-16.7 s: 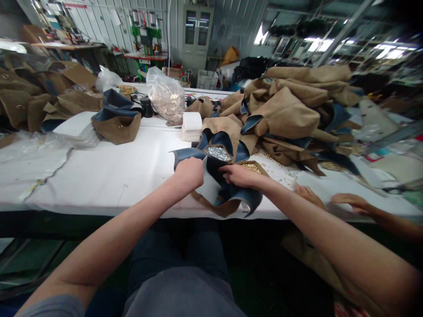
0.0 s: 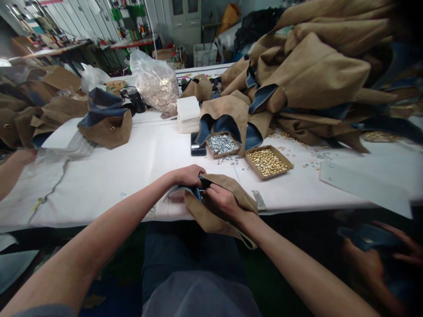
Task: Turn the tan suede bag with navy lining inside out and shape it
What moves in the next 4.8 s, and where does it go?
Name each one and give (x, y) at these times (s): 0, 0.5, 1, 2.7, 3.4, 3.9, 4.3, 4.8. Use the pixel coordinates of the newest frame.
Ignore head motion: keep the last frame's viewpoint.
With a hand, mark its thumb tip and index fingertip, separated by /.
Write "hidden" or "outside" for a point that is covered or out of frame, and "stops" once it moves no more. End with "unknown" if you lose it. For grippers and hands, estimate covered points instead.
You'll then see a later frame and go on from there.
tan suede bag with navy lining: (217, 205) (217, 209) (214, 212) (208, 235) (207, 241) (205, 237) stops
left hand: (200, 187)/(203, 183) (201, 186)/(205, 184) (200, 189)/(206, 182) (204, 212)/(204, 213) (195, 216)/(205, 210) (193, 209)/(200, 204) (197, 209)/(202, 208) (193, 208)/(199, 207)

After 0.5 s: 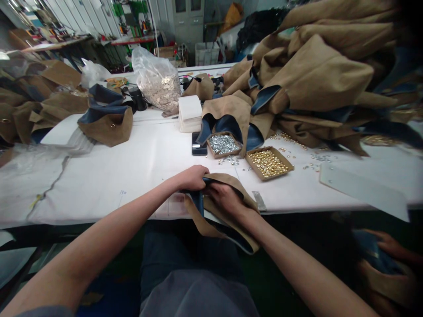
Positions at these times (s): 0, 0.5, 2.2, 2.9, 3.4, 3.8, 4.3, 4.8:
tan suede bag with navy lining: (218, 210) (215, 212) (210, 235) (209, 241) (206, 237) stops
left hand: (203, 186)/(207, 183) (202, 188)/(208, 182) (206, 212)/(206, 213) (198, 216)/(207, 210) (195, 208)/(202, 204) (199, 209)/(204, 208) (195, 207)/(201, 207) (197, 206)/(201, 205)

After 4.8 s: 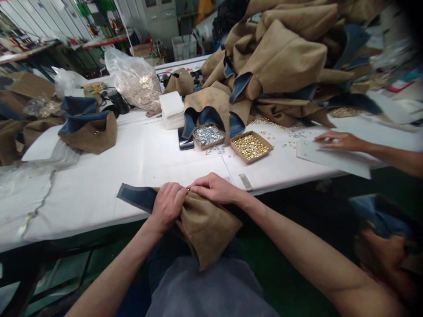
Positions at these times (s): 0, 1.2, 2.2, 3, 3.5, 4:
tan suede bag with navy lining: (195, 221) (198, 214) (196, 202) (189, 198) (189, 195) (188, 193)
left hand: (186, 195)/(189, 193) (184, 185)/(187, 180) (177, 206)/(188, 199) (183, 237)/(176, 207) (171, 212)/(180, 201) (166, 215)/(171, 204)
right hand: (191, 190)/(188, 195) (195, 176)/(197, 187) (195, 183)/(193, 180) (192, 181)/(189, 187) unknown

